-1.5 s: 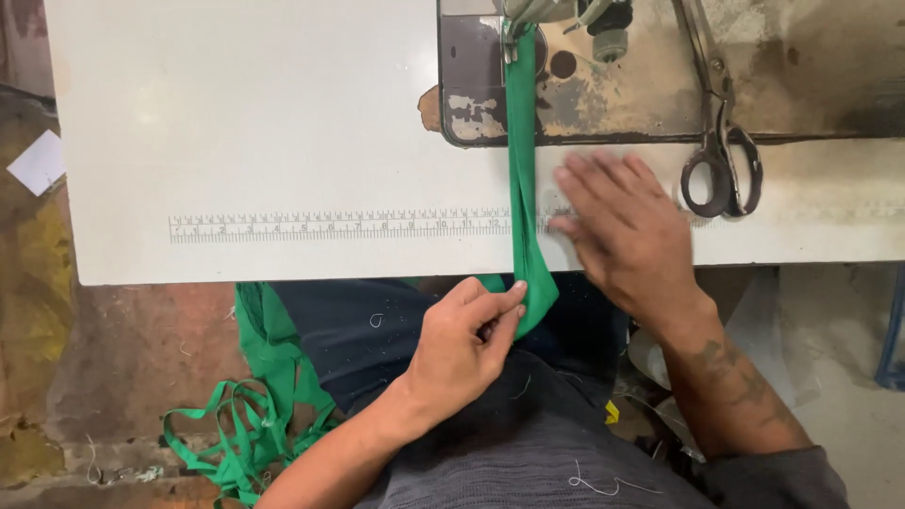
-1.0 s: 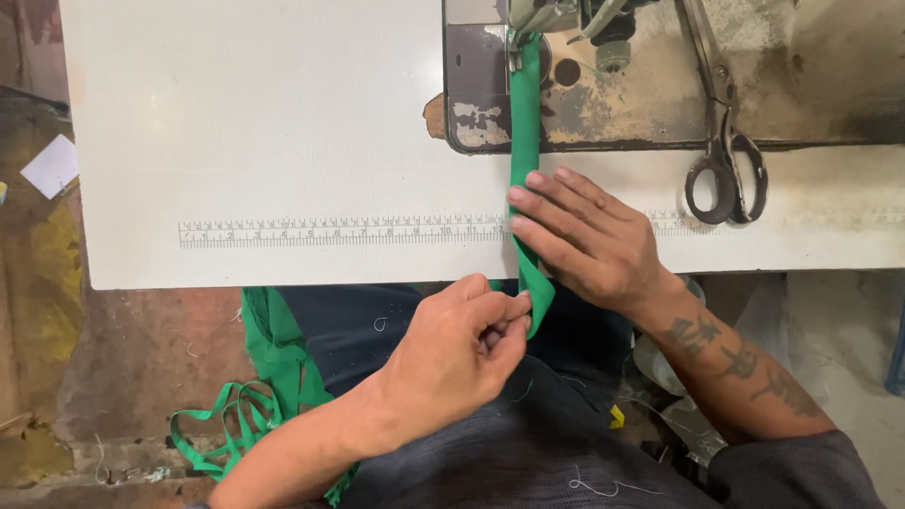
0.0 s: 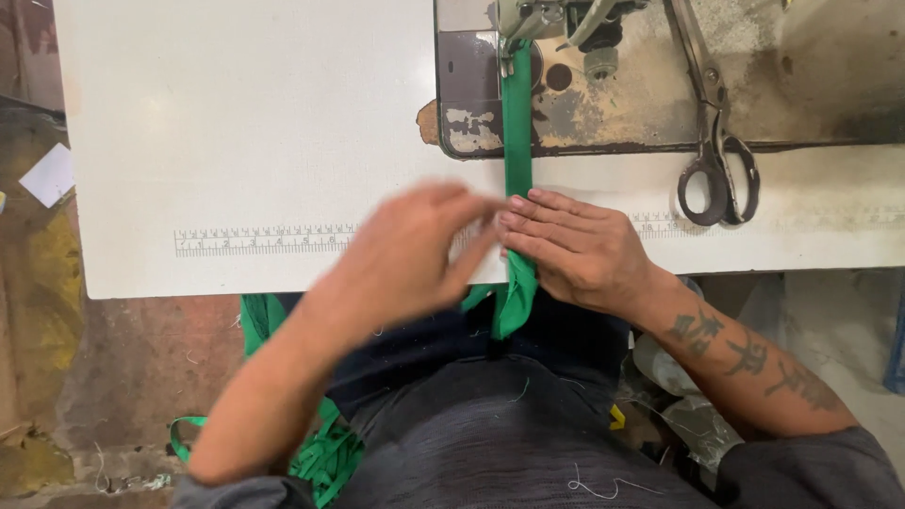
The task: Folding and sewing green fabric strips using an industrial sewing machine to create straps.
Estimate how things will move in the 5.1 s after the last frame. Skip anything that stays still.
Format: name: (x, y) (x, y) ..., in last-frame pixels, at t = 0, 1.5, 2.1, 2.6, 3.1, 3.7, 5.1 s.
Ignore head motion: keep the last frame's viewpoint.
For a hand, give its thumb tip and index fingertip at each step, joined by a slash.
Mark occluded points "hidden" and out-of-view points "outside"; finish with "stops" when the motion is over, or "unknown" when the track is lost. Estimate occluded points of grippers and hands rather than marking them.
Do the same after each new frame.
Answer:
folded green fabric strip: (518, 205) (516, 97) (523, 226) (522, 222) (520, 222) (520, 215) (521, 178)
left hand: (504, 232)/(512, 212) outside (485, 279)/(491, 263) (512, 289)/(517, 257) (510, 296)/(518, 265) (495, 296)/(509, 268) (503, 193)/(509, 157)
right hand: (513, 252)/(499, 232) (509, 173)/(485, 154) (521, 293)/(549, 284) (525, 305)/(533, 298) (524, 324)/(525, 322) (505, 236)/(503, 171) (505, 225)/(508, 131)

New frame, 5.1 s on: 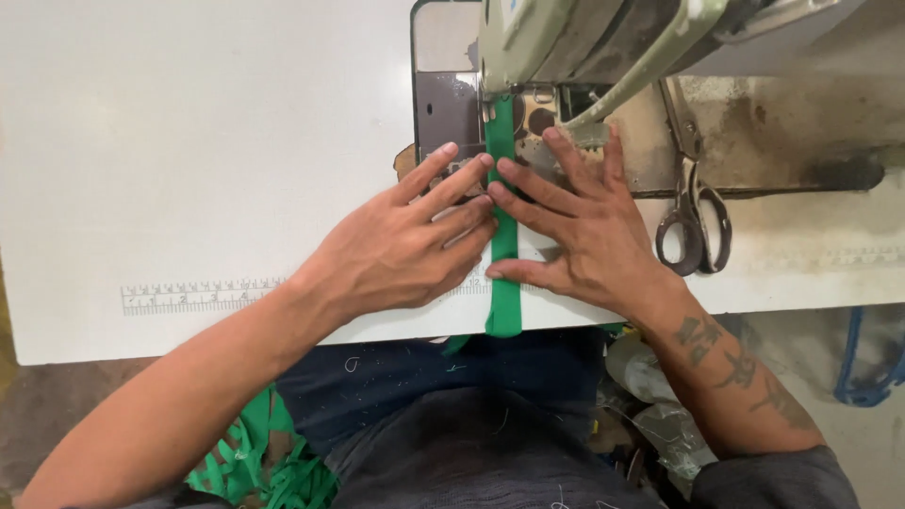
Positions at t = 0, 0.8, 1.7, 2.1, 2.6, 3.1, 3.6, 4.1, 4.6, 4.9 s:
folded green fabric strip: (503, 226) (502, 239) (498, 269) (503, 236) (501, 241) (505, 232) stops
large metal tailor's scissors: (689, 173) (687, 188) (646, 354) (737, 197) (748, 192) stops
wide green fabric strip with stitched edge: hidden hidden (479, 400) (399, 355) hidden hidden hidden hidden hidden hidden
left hand: (488, 252)/(493, 215) (497, 421)/(449, 307) (514, 419)/(513, 415) (450, 378)/(448, 370) (487, 356)/(477, 343) (499, 362)/(502, 346) (504, 364)/(500, 354) (502, 362)/(501, 355) (500, 347)/(482, 342) (482, 313)/(502, 274)
right hand: (488, 276)/(492, 187) (663, 119)/(677, 98) (547, 364)/(585, 344) (659, 165)/(663, 131) (492, 356)/(530, 330) (506, 357)/(511, 356) (535, 278)/(540, 245) (502, 280)/(498, 192) (500, 298)/(494, 234) (503, 305)/(496, 242)

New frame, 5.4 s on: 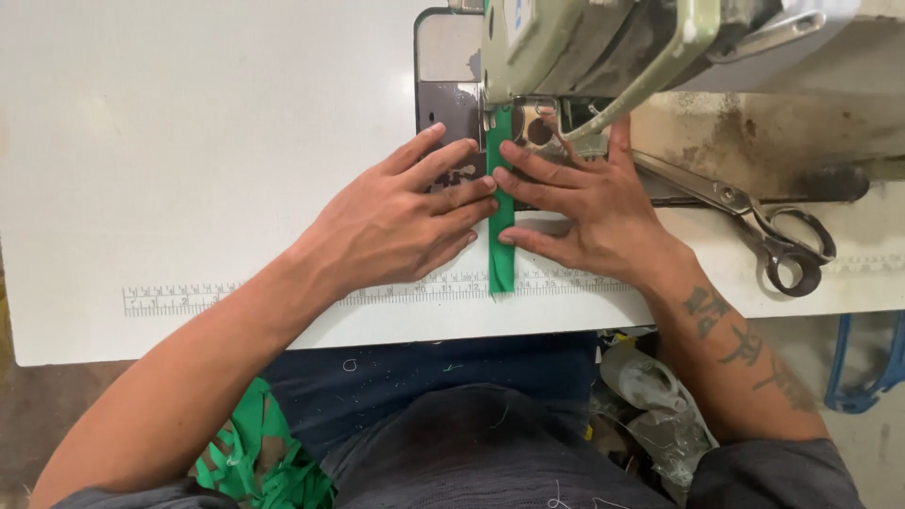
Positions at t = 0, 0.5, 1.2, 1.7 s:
left hand: (480, 236)/(494, 205) (477, 287)/(495, 254) (487, 310)/(505, 269) (481, 321)/(503, 270)
right hand: (506, 235)/(494, 175) (513, 238)/(508, 207) (506, 270)/(521, 271) (503, 274)/(509, 265)

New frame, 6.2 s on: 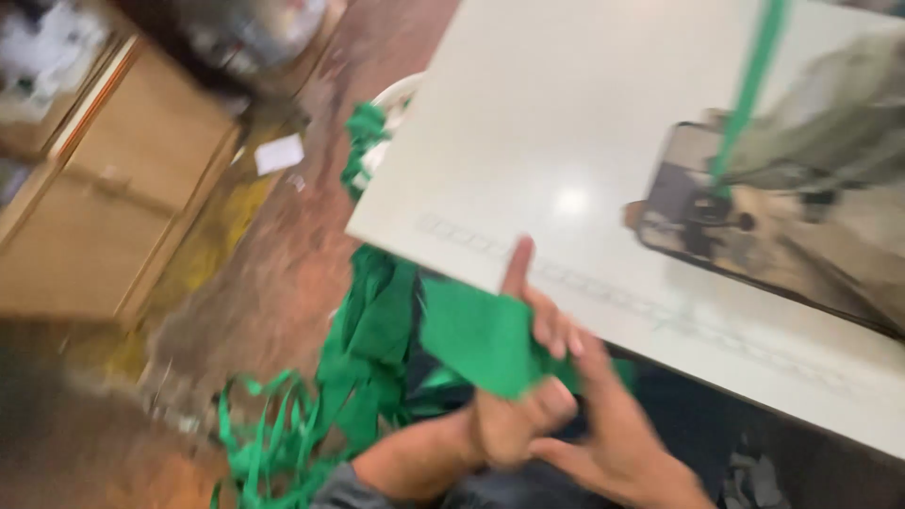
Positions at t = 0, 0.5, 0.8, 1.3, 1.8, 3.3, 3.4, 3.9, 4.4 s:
wide green fabric strip with stitched edge: (484, 336) (640, 390) (743, 370) (764, 365) (743, 348) (666, 290) (666, 290) (683, 299) (678, 300)
left hand: (563, 380)/(499, 235) (597, 295)/(589, 295) (615, 289)/(640, 251) (651, 363)/(652, 324) (658, 325)/(637, 323) (635, 333)/(637, 291) (637, 328)/(636, 290) (607, 256)/(651, 253) (646, 270)/(655, 273)
right hand: (549, 454)/(583, 337) (677, 448)/(675, 432) (806, 405)/(823, 363) (681, 379)/(698, 353) (684, 366)/(692, 360) (668, 332)/(642, 313) (661, 334)/(645, 318) (645, 307)/(689, 277) (643, 305)/(683, 287)

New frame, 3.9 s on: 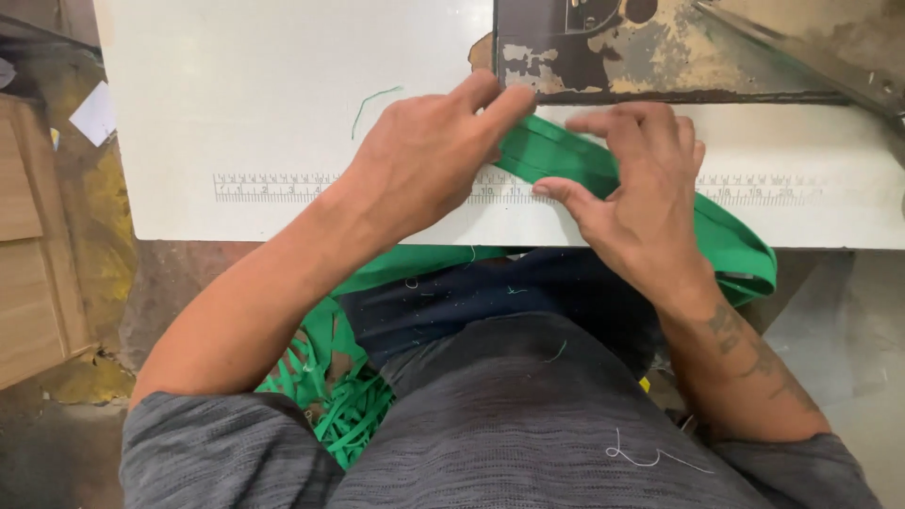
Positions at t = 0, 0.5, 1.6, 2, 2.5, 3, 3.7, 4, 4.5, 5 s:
wide green fabric strip with stitched edge: (573, 160) (568, 162) (542, 175) (554, 169) (512, 142) (575, 223) (574, 219) (575, 215) (589, 188) (589, 157)
left hand: (465, 136)/(514, 112) (519, 136)/(530, 138) (531, 134)/(502, 146) (496, 127)/(471, 166) (487, 185)/(498, 130) (550, 194)/(589, 133) (558, 245)/(574, 182) (556, 240)/(573, 182) (558, 162)/(584, 99) (557, 110)/(582, 44)
right hand: (530, 187)/(575, 123) (526, 188)/(574, 137) (523, 180)/(544, 163) (531, 174)/(525, 171) (515, 177)/(523, 167) (582, 188)/(596, 132) (573, 194)/(584, 127) (571, 196)/(580, 125) (583, 137)/(573, 53) (589, 93)/(577, 17)

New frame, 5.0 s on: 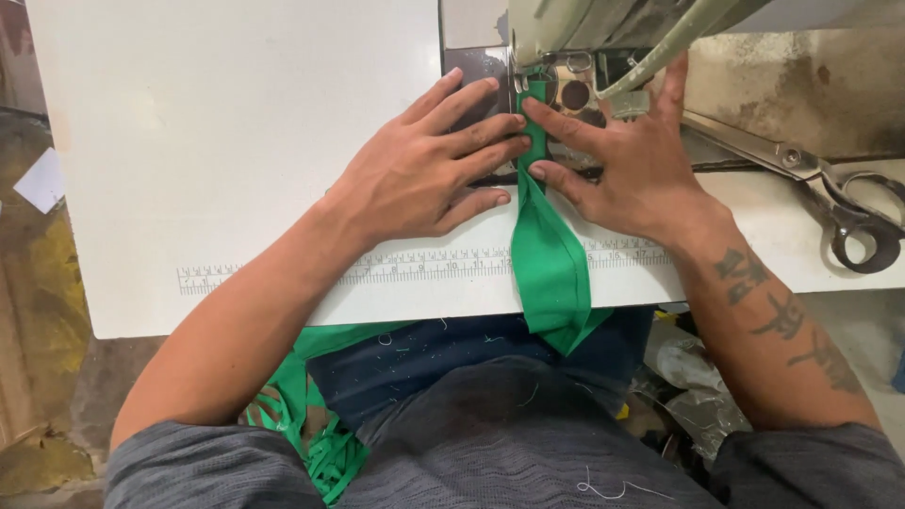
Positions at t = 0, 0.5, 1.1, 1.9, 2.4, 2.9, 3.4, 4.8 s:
wide green fabric strip with stitched edge: (544, 233) (548, 241) (541, 260) (537, 247) (539, 257) (534, 253) stops
left hand: (510, 198)/(527, 138) (521, 212)/(533, 141) (515, 319)/(498, 295) (528, 347)/(537, 333) (531, 350)/(536, 336) (525, 346)/(536, 336) (540, 356)/(544, 343) (494, 295)/(517, 258)
right hand: (539, 172)/(521, 107) (540, 166)/(523, 121) (558, 350)/(580, 338) (544, 357)/(559, 357) (531, 276)/(532, 213) (525, 290)/(525, 233) (544, 272)/(537, 207) (534, 280)/(527, 225)

